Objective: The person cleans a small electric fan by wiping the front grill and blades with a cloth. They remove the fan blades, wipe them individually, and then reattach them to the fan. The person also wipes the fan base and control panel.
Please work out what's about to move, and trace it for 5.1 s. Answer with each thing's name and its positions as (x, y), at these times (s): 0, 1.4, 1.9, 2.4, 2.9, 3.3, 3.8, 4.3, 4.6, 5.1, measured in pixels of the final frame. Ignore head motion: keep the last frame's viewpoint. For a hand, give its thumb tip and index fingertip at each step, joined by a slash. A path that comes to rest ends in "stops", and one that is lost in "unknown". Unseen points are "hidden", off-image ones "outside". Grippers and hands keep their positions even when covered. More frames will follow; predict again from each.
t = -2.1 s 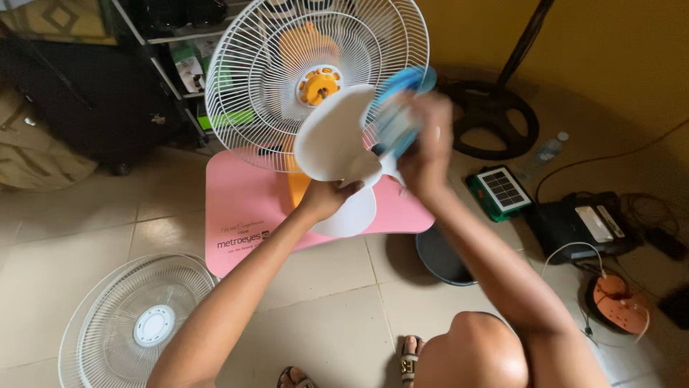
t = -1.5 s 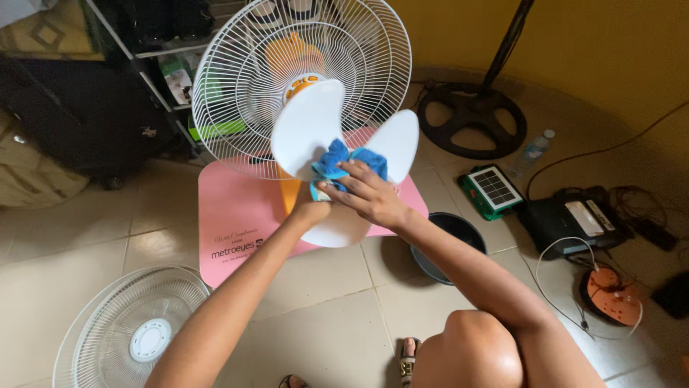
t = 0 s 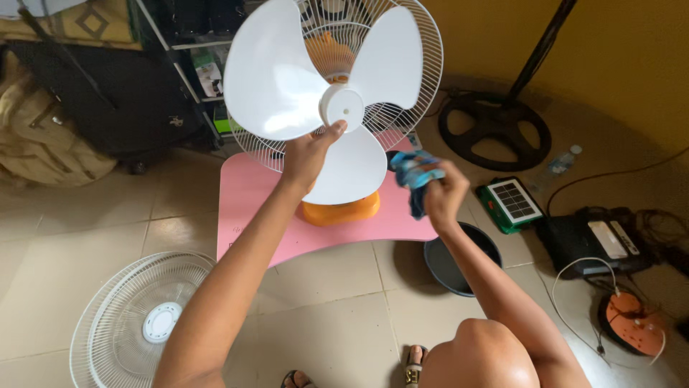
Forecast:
white three-blade fan propeller: (342, 108) (332, 200) (322, 191) (325, 168) (313, 155) (301, 151) (311, 143) (315, 188) (303, 177) (297, 211)
blue patterned cleaning cloth: (416, 177) (403, 166) (358, 122) (332, 119) (350, 183) (336, 207) (327, 212) (327, 215) (305, 252) (330, 215)
left hand: (342, 127)/(334, 110) (336, 144)/(380, 164) (337, 160)/(375, 168) (328, 165)/(365, 158) (296, 147)/(324, 120) (309, 107)/(314, 116) (303, 117)/(317, 125) (305, 137)/(332, 143) (271, 161)/(306, 165) (281, 153)/(294, 158)
right hand: (433, 176)/(421, 164) (400, 140)/(395, 127) (367, 164)/(372, 144) (354, 132)/(338, 92) (340, 196)/(343, 174) (346, 227)/(324, 207) (325, 226)/(322, 224) (320, 229)/(340, 210) (313, 282)/(302, 277) (314, 184)/(311, 177)

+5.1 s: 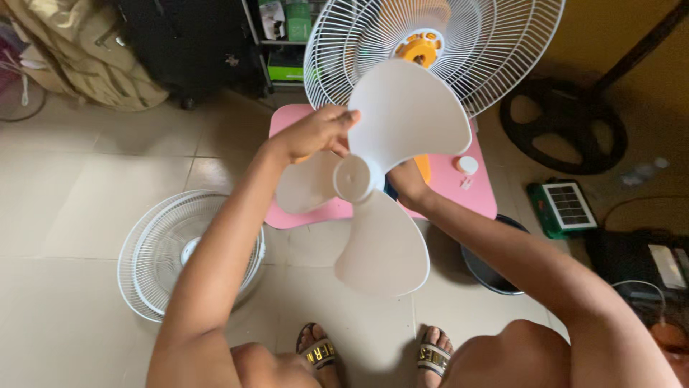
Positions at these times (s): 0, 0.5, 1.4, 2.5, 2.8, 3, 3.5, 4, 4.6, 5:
white three-blade fan propeller: (356, 178) (363, 176) (359, 170) (425, 131) (409, 140) (368, 153) (356, 143) (364, 141) (367, 138) (369, 138)
blue patterned cleaning cloth: (390, 188) (387, 175) (342, 149) (331, 178) stops
left hand: (357, 113)/(366, 122) (368, 122)/(365, 132) (357, 137)/(345, 134) (414, 125)/(404, 112) (392, 152)/(393, 118) (350, 161)/(355, 127) (339, 154)/(341, 124) (346, 154)/(348, 120) (349, 149)/(351, 115) (351, 149)/(352, 117)
right hand: (376, 153)/(374, 145) (391, 130)/(380, 125) (388, 191)/(379, 180) (459, 129)/(454, 119) (449, 132)/(439, 124) (420, 94)/(439, 77) (414, 76)/(426, 78) (416, 86)/(417, 75) stops

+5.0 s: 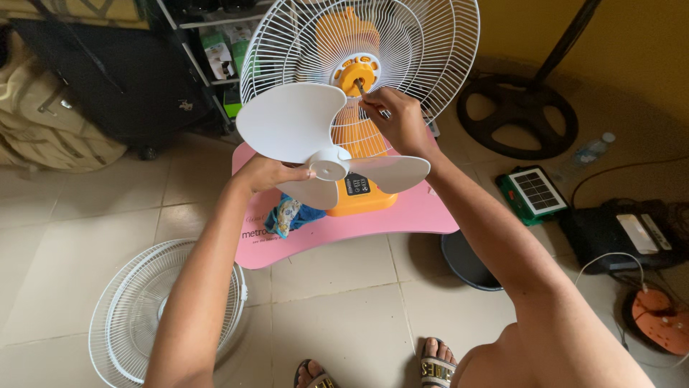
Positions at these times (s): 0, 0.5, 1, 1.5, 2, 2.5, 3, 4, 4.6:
white three-blade fan propeller: (329, 165) (366, 138) (373, 112) (373, 108) (375, 103) (374, 95) (363, 100) (361, 106) (360, 105)
left hand: (312, 179)/(310, 146) (350, 148)/(347, 118) (363, 123)/(356, 99) (362, 122)/(356, 96) (362, 120)/(356, 91) (362, 110)/(355, 80) (354, 101)/(331, 94) (238, 48)/(246, 39) (244, 53)/(247, 41)
right hand: (361, 106)/(365, 98) (453, 71)/(417, 99) (447, 80)/(448, 72) (387, 117)/(389, 76) (385, 114)/(390, 85) (378, 100)/(388, 81) (375, 107)/(378, 87) (374, 111)/(381, 101) (368, 113)/(366, 110)

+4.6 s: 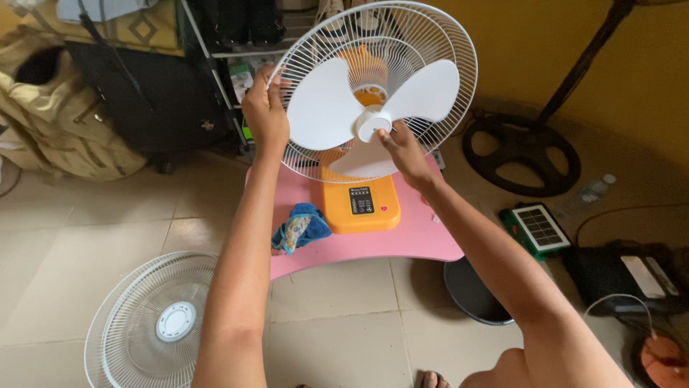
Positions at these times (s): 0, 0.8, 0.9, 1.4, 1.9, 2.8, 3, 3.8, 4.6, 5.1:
left hand: (277, 75)/(280, 66) (277, 74)/(281, 65) (277, 73)/(281, 66) (283, 74)/(284, 65) (291, 80)/(289, 71) (295, 83)/(293, 73) (296, 78)/(295, 73) (286, 78)/(287, 74) (287, 81)/(288, 79) (293, 80)/(293, 78)
right hand: (379, 132)/(377, 130) (383, 123)/(385, 106) (374, 125)/(376, 122) (383, 117)/(385, 106) (374, 141)/(387, 110) (362, 125)/(379, 98) (363, 122)/(384, 97) (369, 142)/(374, 111) (377, 145)/(388, 107) (368, 136)/(384, 102)

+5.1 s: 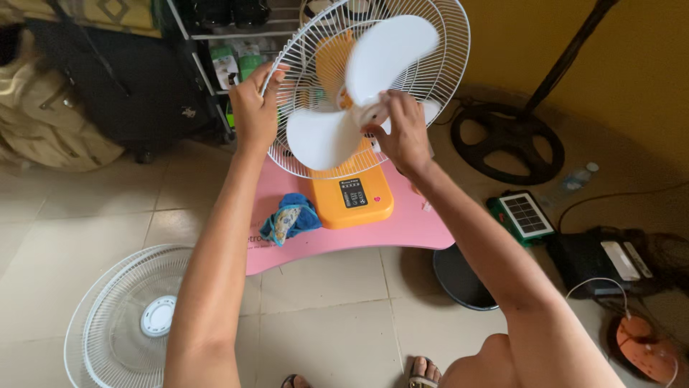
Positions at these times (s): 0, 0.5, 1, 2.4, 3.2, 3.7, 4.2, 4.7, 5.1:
white three-blade fan propeller: (369, 113) (369, 112) (369, 113) (372, 103) (372, 90) stops
orange fan body with white rear grille: (357, 95) (361, 90) (363, 91) (366, 81) (365, 74) (365, 76) (366, 76) stops
left hand: (283, 68)/(283, 65) (277, 70)/(279, 67) (278, 69)/(282, 66) (368, 121)/(355, 108) (371, 111)/(356, 95) (370, 111)/(359, 96) (370, 109)/(360, 96) (369, 119)/(362, 99) (369, 112)/(361, 91)
right hand: (363, 129)/(381, 94) (383, 127)/(390, 99) (377, 117)/(383, 94) (385, 116)/(371, 107) (382, 106)/(378, 88) (385, 107)/(384, 85) (384, 107)/(381, 84) stops

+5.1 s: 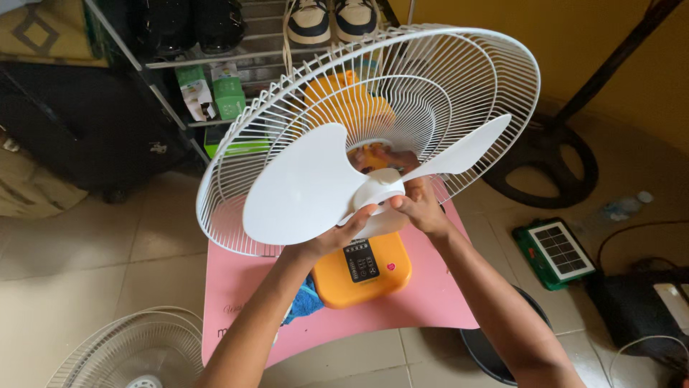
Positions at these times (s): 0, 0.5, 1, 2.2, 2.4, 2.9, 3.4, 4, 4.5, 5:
white three-blade fan propeller: (378, 191) (387, 200) (386, 223) (386, 223) (386, 223) (372, 215) (378, 238) (375, 227) stops
orange fan body with white rear grille: (370, 157) (375, 159) (375, 175) (374, 214) (374, 214) (374, 214) (359, 216) (358, 219) (350, 217) (359, 225)
small white blade cap: (452, 251) (452, 251) (460, 262) (431, 295) (427, 302) stops
left hand: (375, 212)/(362, 181) (377, 217)/(364, 181) (341, 255)/(334, 244) (372, 315)/(367, 310) (337, 300)/(326, 292) (291, 181)/(248, 132) (390, 97)/(364, 75) (376, 105)/(360, 99) (370, 113)/(364, 100) (381, 110)/(354, 105)
right hand: (394, 200)/(382, 154) (417, 214)/(391, 156) (457, 271)/(448, 247) (430, 296)/(435, 275) (440, 258)/(453, 244) (379, 268)/(359, 219) (390, 261)/(430, 226) (374, 261)/(395, 216) (371, 256)/(391, 212) (379, 242)/(385, 222)

